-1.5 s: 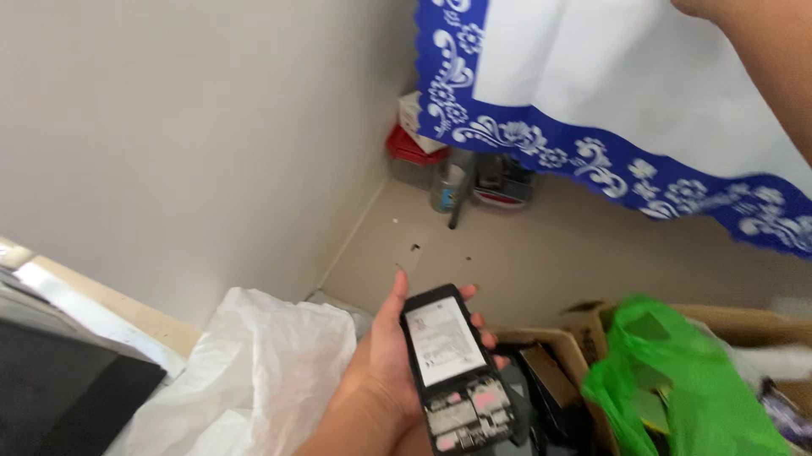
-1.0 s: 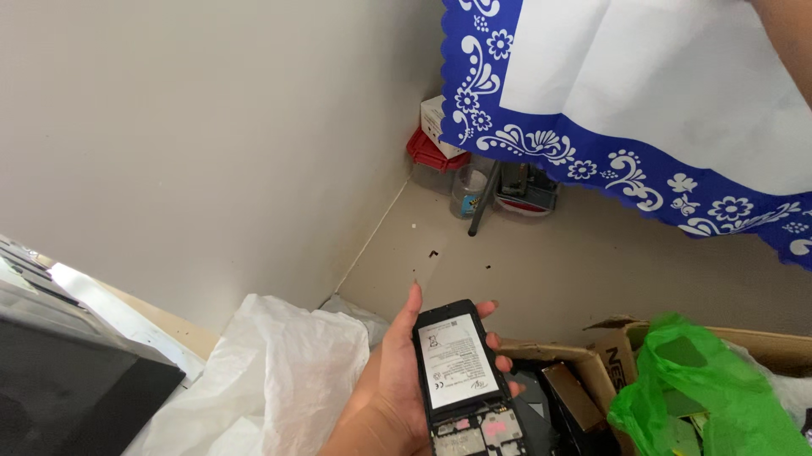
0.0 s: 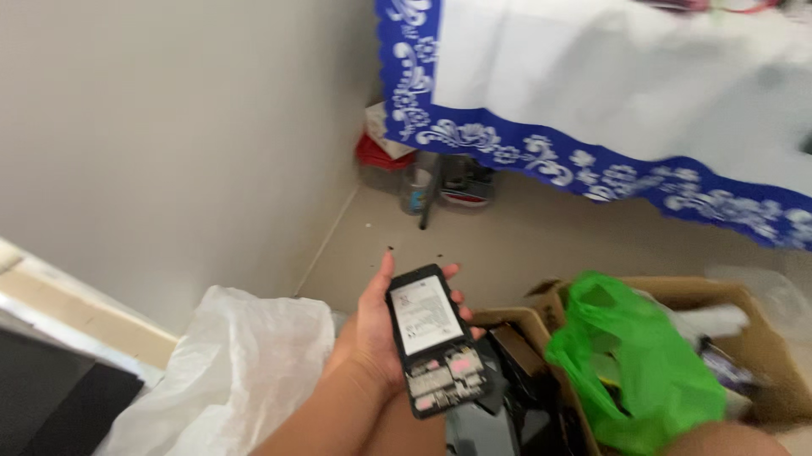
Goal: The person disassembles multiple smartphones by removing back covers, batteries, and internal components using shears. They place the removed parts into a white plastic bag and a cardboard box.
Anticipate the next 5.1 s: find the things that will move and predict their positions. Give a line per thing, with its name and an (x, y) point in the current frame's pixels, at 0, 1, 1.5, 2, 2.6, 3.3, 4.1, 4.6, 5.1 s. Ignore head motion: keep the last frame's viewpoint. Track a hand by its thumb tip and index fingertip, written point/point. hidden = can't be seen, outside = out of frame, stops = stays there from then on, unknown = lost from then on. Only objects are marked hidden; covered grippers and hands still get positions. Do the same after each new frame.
black smartphone with pink-patched circuit board: (435, 339) (485, 405) outside outside outside outside outside outside outside
black battery with white label: (425, 315) (476, 380) outside outside outside outside outside outside outside
left hand: (386, 251)/(454, 269) (441, 296)/(504, 335) (452, 355)/(576, 394) (512, 429)/(665, 441) (492, 412)/(659, 455) (451, 380)/(613, 454) (452, 422)/outside (438, 387)/outside (438, 374)/outside
right hand: (635, 97)/(639, 89) outside outside outside outside outside outside outside outside

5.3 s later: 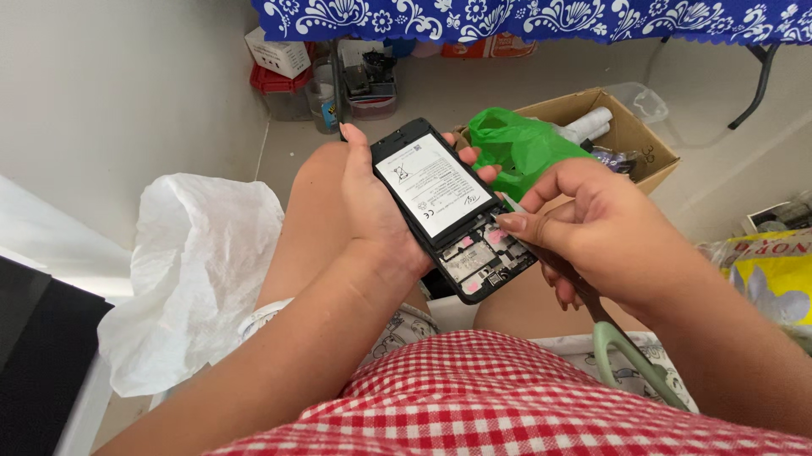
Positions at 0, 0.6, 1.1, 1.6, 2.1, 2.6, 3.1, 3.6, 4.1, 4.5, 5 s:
black smartphone with pink-patched circuit board: (449, 209) (451, 227) (451, 232) (452, 207) (424, 218) (429, 223) (441, 228) (446, 237) (450, 253) (454, 265) (450, 246)
black battery with white label: (434, 185) (438, 202) (444, 203) (440, 186) (421, 191) (431, 199) (441, 204) (441, 210) (445, 226) (449, 237) (449, 219)
scissors with pale green handles: (587, 294) (593, 305) (605, 304) (599, 285) (608, 293) (609, 302) (606, 303) (581, 306) (580, 311) (583, 315) (597, 306)
left hand: (341, 130)/(448, 143) (354, 125)/(456, 154) (380, 107)/(478, 148) (340, 132)/(463, 134) (352, 113)/(459, 155) (385, 108)/(482, 176) (377, 122)/(480, 174) (384, 150)/(485, 181) (403, 177)/(480, 191) (409, 194)/(486, 207) (393, 149)/(482, 177)
right hand: (508, 224)/(526, 218) (496, 239)/(523, 250) (490, 252)/(532, 261) (502, 212)/(533, 228) (506, 244)/(539, 239) (496, 264)/(532, 253) (500, 264)/(536, 263) (485, 249)/(518, 248) (485, 261)/(509, 256) (487, 269)/(514, 268) (497, 257)/(522, 256)

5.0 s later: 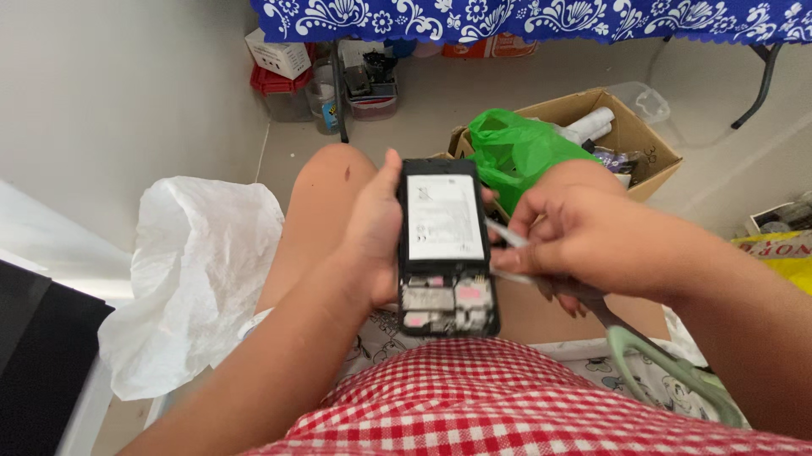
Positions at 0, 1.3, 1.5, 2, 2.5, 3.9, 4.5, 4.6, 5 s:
black smartphone with pink-patched circuit board: (445, 246) (458, 236) (456, 234) (453, 230) (447, 233) (446, 225) (315, 190) (273, 181) (241, 162)
black battery with white label: (444, 219) (468, 206) (463, 209) (462, 208) (455, 209) hidden (317, 195) (279, 192) (254, 184)
scissors with pale green handles: (593, 304) (598, 310) (592, 304) (590, 296) (582, 295) (575, 296) (470, 294) (462, 315) (353, 319)
left hand: (387, 150)/(476, 177) (468, 219)/(512, 254) (446, 179)/(503, 244) (422, 173)/(489, 245) (424, 173)/(492, 246) (341, 157)/(477, 251) (292, 170)/(308, 171) (253, 161)/(272, 162) (216, 143)/(262, 141)
right hand: (491, 256)/(518, 255) (520, 283)/(521, 250) (512, 280)/(515, 245) (507, 277)/(509, 242) (506, 277)/(509, 242) (455, 208)/(451, 229) (379, 193)/(394, 212) (359, 222)/(373, 230) (302, 359)/(294, 349)

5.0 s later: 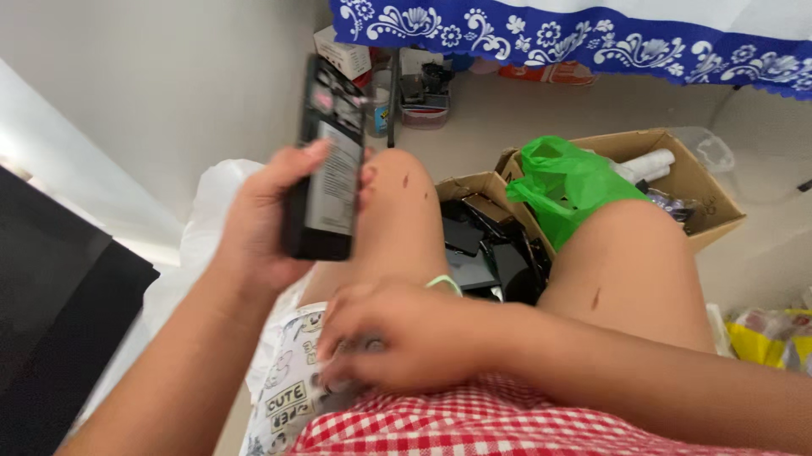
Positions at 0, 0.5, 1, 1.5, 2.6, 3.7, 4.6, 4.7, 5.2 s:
black smartphone with pink-patched circuit board: (327, 158) (418, 202) (410, 205) (415, 219) (409, 221) (417, 225) (403, 223) stops
black battery with white label: (335, 180) hidden hidden hidden hidden (416, 243) (525, 161) (531, 160) hidden
scissors with pale green handles: (400, 323) (413, 354) stops
left hand: (313, 138)/(347, 141) (394, 148)/(388, 150) (392, 128)/(401, 120) (391, 140)/(387, 139) (377, 136)/(385, 135) (399, 170)/(395, 148) (366, 165)/(404, 168) (374, 165)/(412, 172) (375, 165)/(412, 168)
right hand: (353, 354)/(346, 342) (425, 150)/(392, 157) (419, 174)/(407, 173) (424, 178)/(418, 191) (401, 184)/(387, 175) (423, 187)/(425, 158) (544, 175)/(529, 168) (553, 169)/(539, 161) (632, 196)/(622, 203)

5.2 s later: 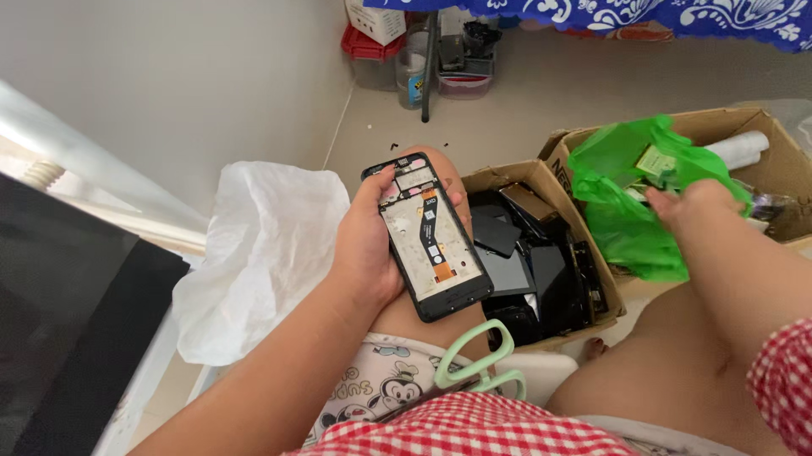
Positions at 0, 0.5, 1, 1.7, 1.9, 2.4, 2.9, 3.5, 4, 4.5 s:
black smartphone with pink-patched circuit board: (426, 236) (274, 182) (208, 213) hidden hidden hidden hidden hidden hidden hidden
smartphone frame with orange ribbon cables: hidden hidden hidden (501, 237) (521, 204) (548, 165) (553, 182) (590, 183) (419, 181) (430, 184)
silver battery with yellow edge: hidden hidden hidden hidden (516, 208) (545, 173) (548, 191) (636, 184) (427, 185) (436, 192)
flat black phone panel: hidden hidden hidden hidden hidden (541, 239) (510, 181) (187, 164) (267, 245) hidden
white plastic bag: (260, 253) (260, 253) (260, 253) (292, 237) (292, 247) (267, 255) stops
left hand: (391, 167)/(435, 171) (180, 150)/(233, 132) (165, 190)/(188, 204) (259, 151)/(275, 154) (308, 148)/(289, 110) (469, 108)/(478, 133) (483, 148)/(571, 182) (152, 135)/(210, 159) (234, 226)/(237, 240) (407, 178)/(429, 185)
right hand: (712, 184)/(697, 190) (687, 209)/(757, 191) (531, 244)/(530, 245) (515, 227)/(514, 227) (554, 180)/(553, 184) (600, 120)/(586, 130) (616, 140)/(598, 142) (578, 139)/(545, 152) (394, 126)/(377, 141) (453, 119)/(447, 123)

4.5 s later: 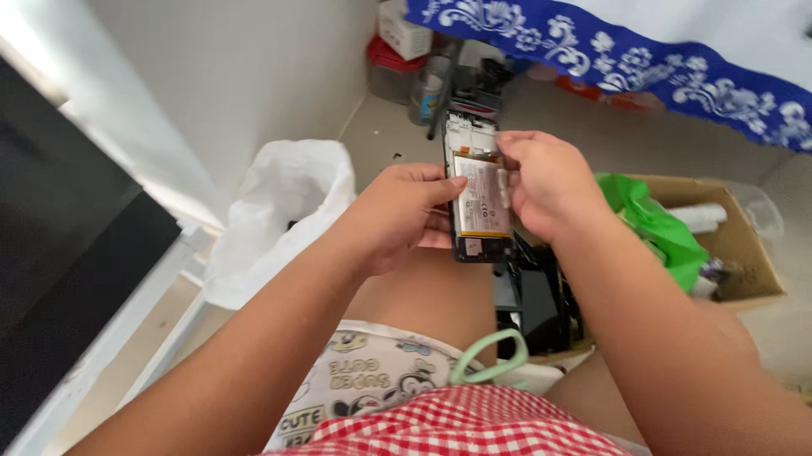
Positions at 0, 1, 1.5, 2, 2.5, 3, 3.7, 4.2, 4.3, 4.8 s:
black battery with white label: hidden hidden hidden hidden (648, 224) (620, 229) (662, 201) (631, 239) (632, 241) (657, 241)
smartphone frame with orange ribbon cables: (477, 187) (524, 214) (512, 202) (517, 201) (513, 206) (554, 202) (559, 215) (559, 315) (546, 323) (520, 359)
silver battery with yellow edge: (481, 196) (617, 248) (634, 272) hidden hidden hidden hidden hidden hidden hidden
left hand: (467, 176)/(480, 187) (514, 189)/(548, 199) (498, 179)/(541, 181) (501, 179)/(544, 183) (501, 183)/(537, 188) (549, 176)/(573, 187) (551, 184)/(582, 187) (545, 280)/(588, 301) (545, 298)/(573, 320) (538, 356)/(527, 365)
right hand: (506, 135)/(497, 139) (614, 218)/(586, 223) (617, 245)/(619, 251) (614, 263)/(639, 267) (679, 221)/(673, 229) (663, 202)/(634, 209) (666, 218)/(643, 207) (677, 196)/(655, 201) (679, 193)/(650, 192) (676, 230)/(650, 202)

